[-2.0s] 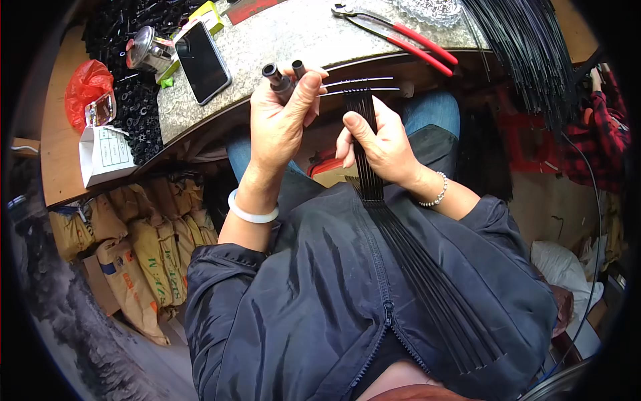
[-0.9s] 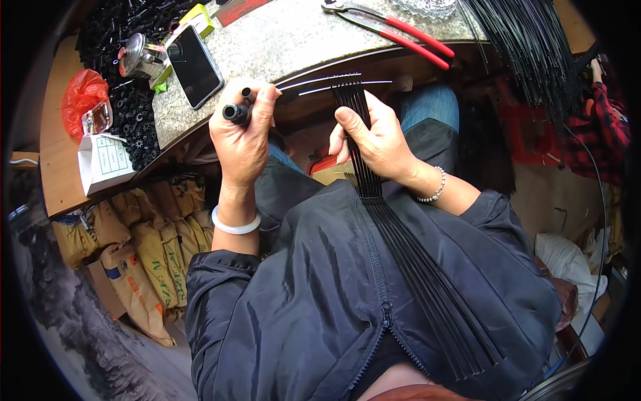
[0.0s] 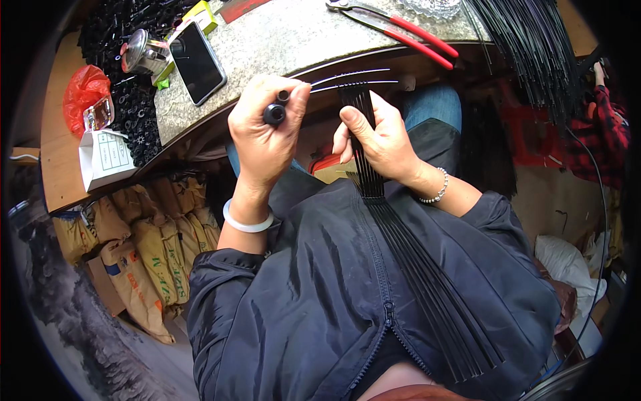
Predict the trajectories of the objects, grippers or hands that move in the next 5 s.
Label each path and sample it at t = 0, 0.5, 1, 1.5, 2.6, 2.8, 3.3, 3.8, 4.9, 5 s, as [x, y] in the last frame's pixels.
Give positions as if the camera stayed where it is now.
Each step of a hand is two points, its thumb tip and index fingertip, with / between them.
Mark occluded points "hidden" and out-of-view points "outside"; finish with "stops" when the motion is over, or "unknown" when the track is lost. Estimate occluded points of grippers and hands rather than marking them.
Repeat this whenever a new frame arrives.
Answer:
narrow black plastic runner tube: [283, 97] [267, 76] [317, 65] [322, 62] [331, 67] [336, 71] [334, 69] [330, 76] [335, 71] [335, 70]
wide black plastic runner sleeve: [274, 114] [251, 91] [280, 75] [285, 72] [288, 77] [283, 84] [285, 99] [288, 98] [291, 86] [285, 84]
left hand: [307, 91]/[299, 89] [281, 69]/[299, 53] [313, 62]/[335, 64] [317, 63]/[331, 44] [328, 70]/[342, 68] [323, 72]/[344, 68] [338, 90]/[337, 66] [334, 94]/[338, 72] [328, 85]/[330, 81] [326, 82]/[327, 79]

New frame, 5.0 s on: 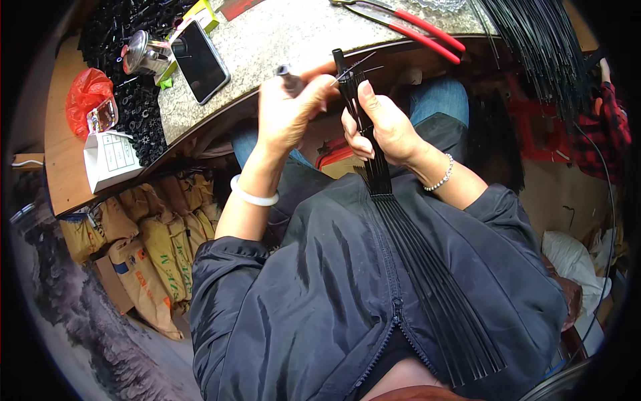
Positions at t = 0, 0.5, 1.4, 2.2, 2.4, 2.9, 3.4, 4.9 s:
bundle of black umbrella ribs with wires: [382, 193] [380, 190] [379, 193] [379, 192] [379, 192] [379, 193] [380, 191] [343, 86]
wide black plastic runner sleeve: [290, 80] [291, 109] [322, 43] [328, 45] [326, 46] [327, 44] [332, 45] [308, 8]
left hand: [332, 78]/[333, 74] [325, 83]/[322, 80] [322, 35]/[339, 37] [333, 46]/[350, 49] [327, 52]/[345, 49] [330, 57]/[350, 60] [341, 62]/[353, 59] [284, 47]/[338, 33]

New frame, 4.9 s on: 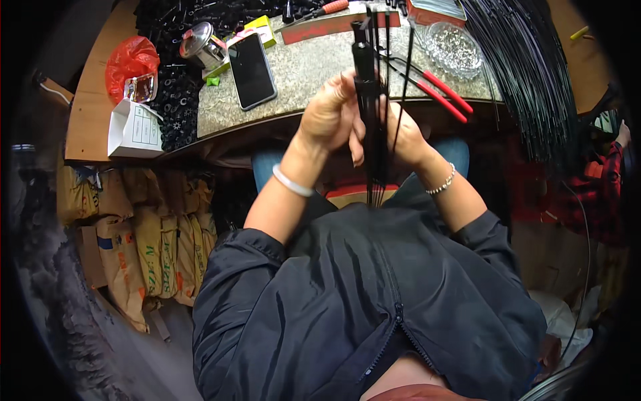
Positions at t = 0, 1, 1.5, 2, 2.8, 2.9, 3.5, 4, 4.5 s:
bundle of black umbrella ribs with wires: [376, 125] [356, 119] [354, 118] [350, 118] [350, 131] [347, 130] [344, 134] [343, 134] [313, 101]
wide black plastic runner sleeve: [364, 58] [360, 64] [353, 61] [341, 58] [335, 64] [330, 64] [325, 72] [329, 75] [289, 61]
left hand: [339, 83]/[378, 82] [362, 94]/[357, 73] [355, 91]/[356, 70] [353, 85]/[347, 72] [344, 94]/[340, 73] [342, 94]/[338, 74] [328, 100]/[334, 79] [323, 102]/[336, 83] [343, 94]/[353, 73]
right hand: [377, 106]/[363, 134] [373, 111]/[363, 109] [361, 101]/[353, 98] [358, 102]/[351, 95] [351, 109]/[348, 108] [353, 112]/[352, 108] [352, 112]/[344, 111] [351, 104]/[347, 111] [319, 156]/[325, 138]

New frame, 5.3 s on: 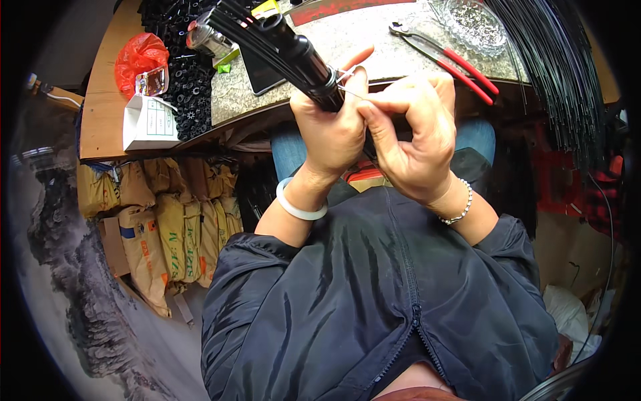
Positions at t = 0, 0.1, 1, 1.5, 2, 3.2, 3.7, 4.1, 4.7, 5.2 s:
bundle of black umbrella ribs with wires: [320, 92] [322, 95] [290, 91] [293, 86] [304, 99] [317, 104] [312, 96] [334, 102] [327, 105] [319, 102]
wide black plastic runner sleeve: [302, 56] [304, 58] [269, 56] [274, 50] [284, 62] [306, 66] [297, 54] [321, 60] [305, 67] [298, 64]
red-handled pincers: [444, 57] [444, 57] [424, 78] [413, 94] [406, 154] [402, 125] [417, 105] [404, 55] [380, 78] [410, 139]
left hand: [363, 75]/[368, 82] [362, 76]/[364, 92] [326, 71]/[330, 77] [327, 66]/[337, 65] [348, 81]/[348, 58] [359, 89]/[366, 71] [352, 82]/[359, 56] [372, 90]/[377, 91] [368, 83]/[375, 67] [361, 80]/[365, 86]
right hand: [365, 107]/[374, 102] [367, 108]/[377, 103] [451, 118]/[445, 85] [446, 126]/[436, 91] [445, 204]/[443, 183] [436, 153]/[409, 117] [452, 126]/[459, 109] [363, 122]/[364, 85] [382, 126]/[381, 109] [439, 177]/[447, 176]

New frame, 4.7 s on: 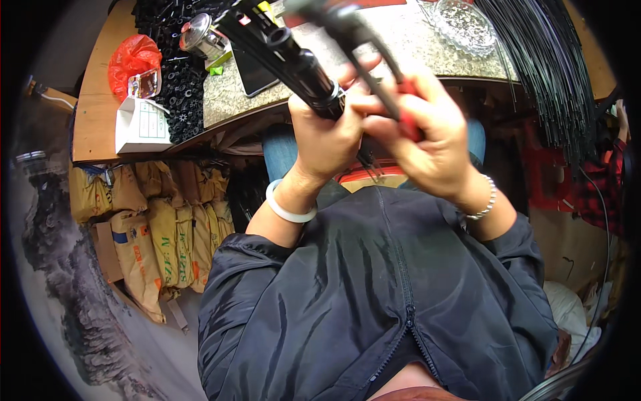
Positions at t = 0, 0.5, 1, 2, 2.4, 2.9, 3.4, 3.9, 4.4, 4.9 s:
bundle of black umbrella ribs with wires: [324, 103] [315, 101] [314, 104] [311, 97] [316, 98] [320, 105] [326, 111] [330, 103] [342, 105] [317, 100]
wide black plastic runner sleeve: [302, 66] [296, 63] [301, 67] [301, 54] [307, 52] [320, 59] [326, 71] [332, 67] [350, 70] [302, 69]
red-handled pincers: [379, 75] [406, 136] [411, 135] [434, 96] [441, 103] [433, 116] [419, 158] [418, 142] [419, 138] [456, 22]
left hand: [364, 82]/[371, 66] [357, 79]/[361, 85] [358, 82]/[354, 55] [345, 75]/[348, 59] [349, 74]/[358, 66] [358, 80]/[368, 80] [372, 90]/[379, 73] [377, 85]/[381, 69] [384, 88]/[386, 69] [361, 78]/[367, 63]
right hand: [379, 122]/[378, 107] [433, 173]/[441, 172] [436, 171]/[449, 168] [467, 122]/[470, 103] [469, 128]/[479, 110] [463, 157]/[476, 147] [457, 209]/[431, 184] [436, 190]/[418, 139] [428, 157]/[432, 181] [475, 30]/[475, 25]

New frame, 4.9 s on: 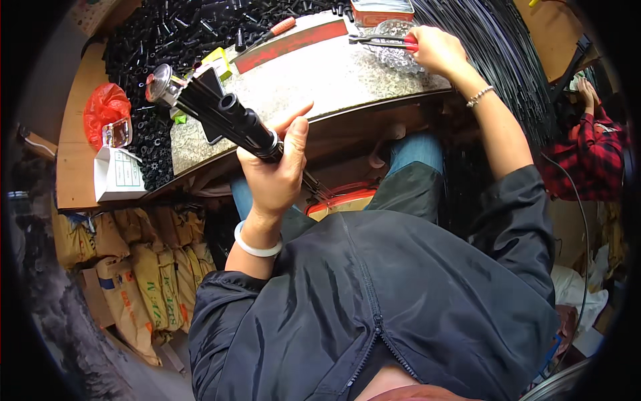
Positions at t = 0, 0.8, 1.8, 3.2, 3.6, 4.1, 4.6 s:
bundle of black umbrella ribs with wires: [262, 148] [287, 146] [278, 155] [254, 145] [208, 148] [192, 169] [400, 158]
wide black plastic runner sleeve: [246, 122] [281, 113] [267, 120] [238, 109] [185, 130] [162, 161] hidden
red-handled pincers: [395, 42] [352, 194] [326, 89] [339, 143] [338, 111] [351, 91] [351, 91]
left hand: [298, 122]/[303, 106] [322, 126]/[325, 107] [314, 132]/[316, 111] [281, 116]/[292, 112] [238, 116]/[245, 92] [196, 138]/[211, 117] [321, 194]/[333, 203]
right hand: [414, 46]/[414, 41] [342, 122]/[340, 105] [303, 140]/[309, 108] [360, 164]/[364, 165] [362, 132]/[359, 112] [349, 200]/[336, 180] [353, 163]/[361, 173]

